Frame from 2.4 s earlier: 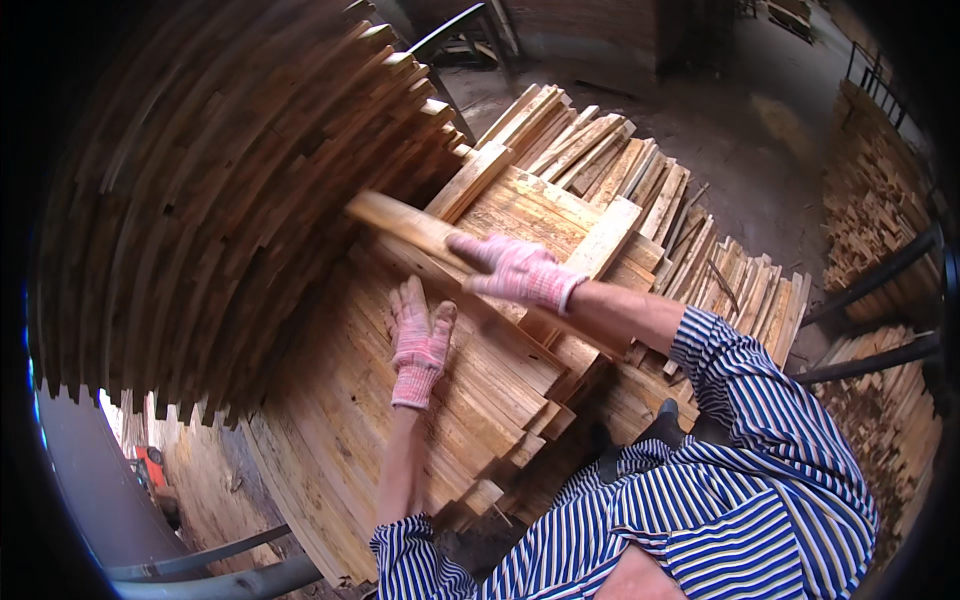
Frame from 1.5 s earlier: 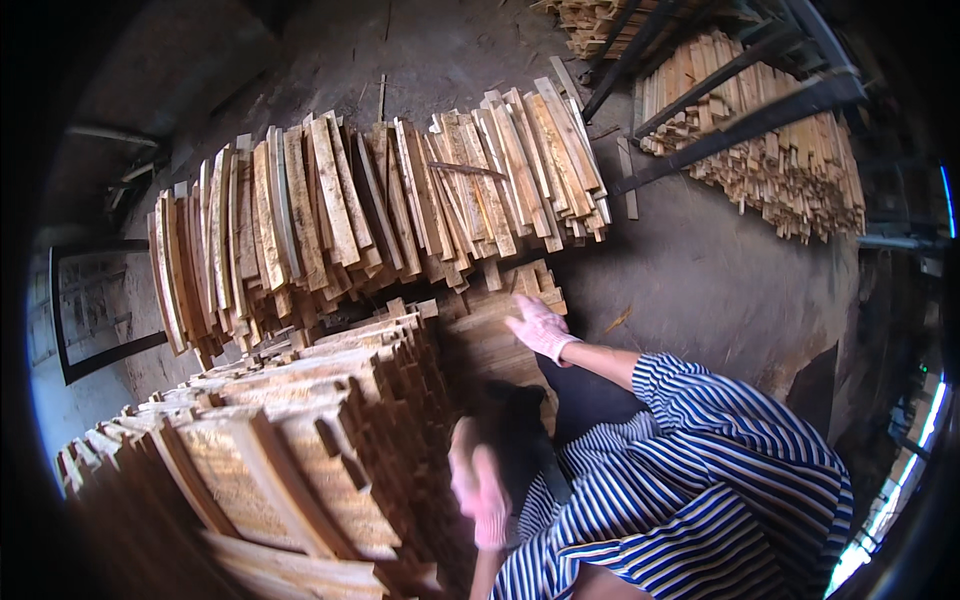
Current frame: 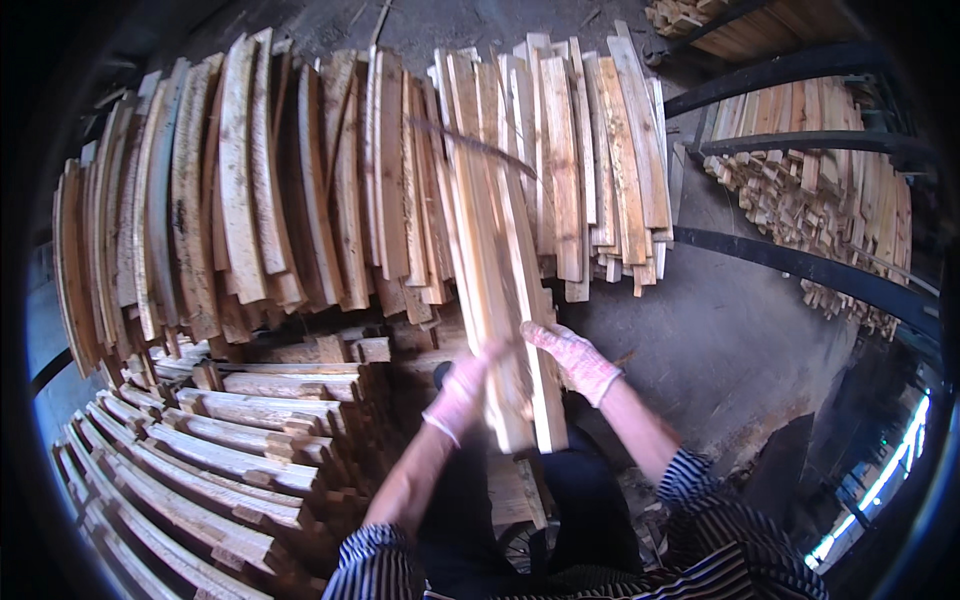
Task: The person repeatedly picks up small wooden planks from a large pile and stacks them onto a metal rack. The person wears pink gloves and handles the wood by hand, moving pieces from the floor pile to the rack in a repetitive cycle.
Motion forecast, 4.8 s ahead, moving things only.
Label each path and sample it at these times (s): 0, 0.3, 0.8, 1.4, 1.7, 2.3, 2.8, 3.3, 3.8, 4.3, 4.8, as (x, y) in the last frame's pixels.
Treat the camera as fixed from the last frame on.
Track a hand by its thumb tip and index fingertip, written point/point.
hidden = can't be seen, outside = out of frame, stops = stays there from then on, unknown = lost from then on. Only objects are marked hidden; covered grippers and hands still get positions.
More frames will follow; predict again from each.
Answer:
bundle of wooden planks: (498, 277) (517, 398) hidden hidden hidden hidden outside outside outside hidden hidden
left hand: (506, 328)/(511, 327) (541, 422)/(527, 400) unknown
right hand: (526, 323)/(529, 313) (539, 379)/(528, 364) outside/(461, 560) unknown

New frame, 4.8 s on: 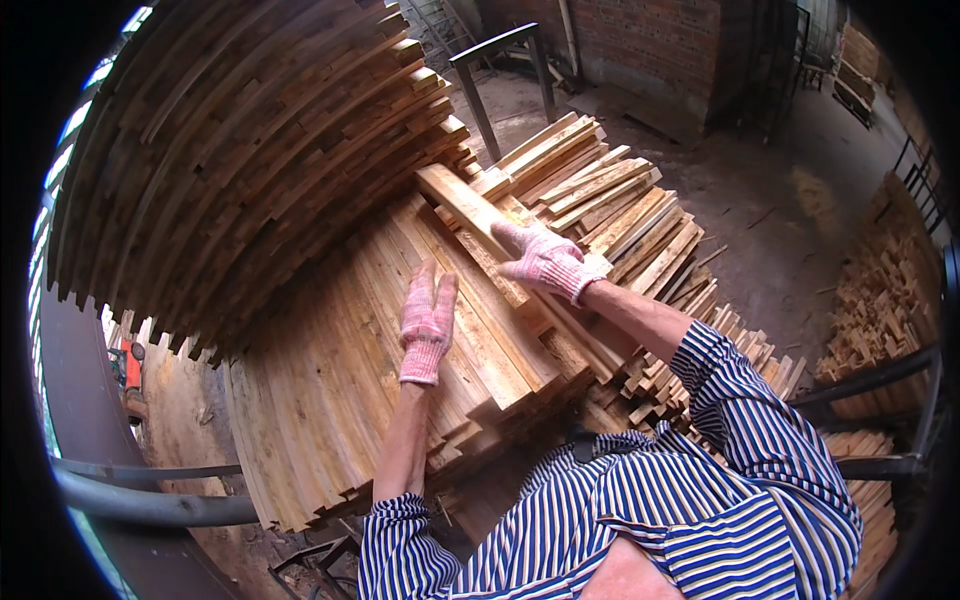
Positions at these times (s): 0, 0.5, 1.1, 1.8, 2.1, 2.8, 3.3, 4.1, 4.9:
bundle of wooden planks: (510, 270) (490, 298) (497, 276) stops
bundle of wooden planks: hidden hidden (715, 374) (724, 385) (732, 388) (720, 384) (755, 368) (801, 354) (798, 386)
left hand: (447, 282)/(434, 267) (462, 314)/(437, 283) (626, 432)/(623, 433) (694, 412)/(680, 403) (708, 410)/(702, 414) (665, 440)/(659, 434) (686, 475)/(678, 436) (776, 276)/(773, 276) (757, 34)/(753, 27)
right hand: (496, 271)/(492, 230) (472, 269)/(480, 228) (656, 457)/(664, 461) (689, 419)/(706, 435) (704, 421)/(706, 421) (682, 430)/(670, 430) (710, 447)/(687, 442) (756, 448)/(752, 417) (735, 456)/(736, 429)

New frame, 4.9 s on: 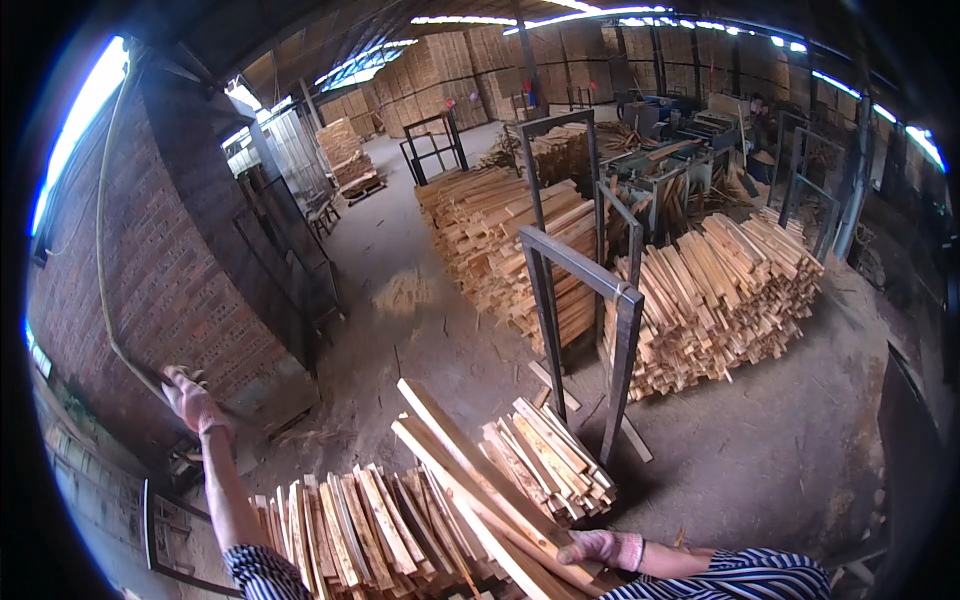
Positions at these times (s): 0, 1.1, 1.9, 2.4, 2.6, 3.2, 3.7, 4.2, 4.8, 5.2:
bundle of wooden planks: (495, 495) (353, 579) outside outside outside outside outside outside outside outside
left hand: (190, 368)/(187, 362) outside/(341, 556) unknown
right hand: (559, 554)/(540, 536) (454, 583)/(386, 543) outside outside outside outside outside outside outside outside

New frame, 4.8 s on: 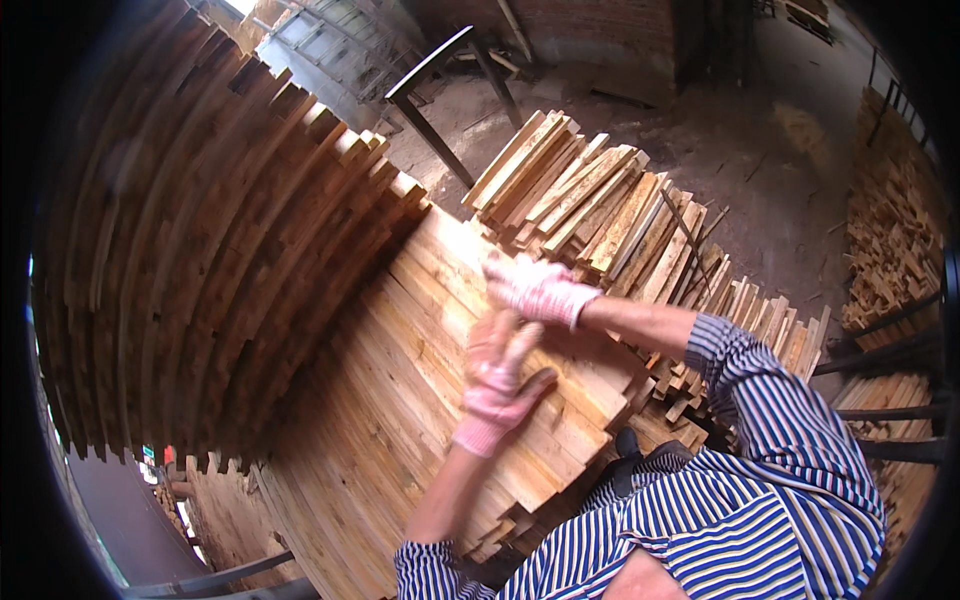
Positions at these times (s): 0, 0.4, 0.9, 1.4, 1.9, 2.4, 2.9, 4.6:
small bunch of pale planks: hidden hidden (709, 332) (709, 332) (709, 332) (709, 332) (726, 339) (728, 369)
left hand: (560, 367)/(537, 322) (522, 358)/(491, 311) (567, 297)/(565, 278) (669, 281)/(650, 274) (652, 371)/(637, 363) (697, 428)/(693, 414) (698, 364)/(688, 344) (710, 385)/(704, 385)
right hand: (501, 290)/(491, 259) (488, 283)/(477, 256) (549, 440)/(562, 376) (662, 417)/(678, 392) (729, 465)/(727, 470) (708, 433)/(721, 432) (684, 383)/(681, 387) (709, 389)/(711, 389)

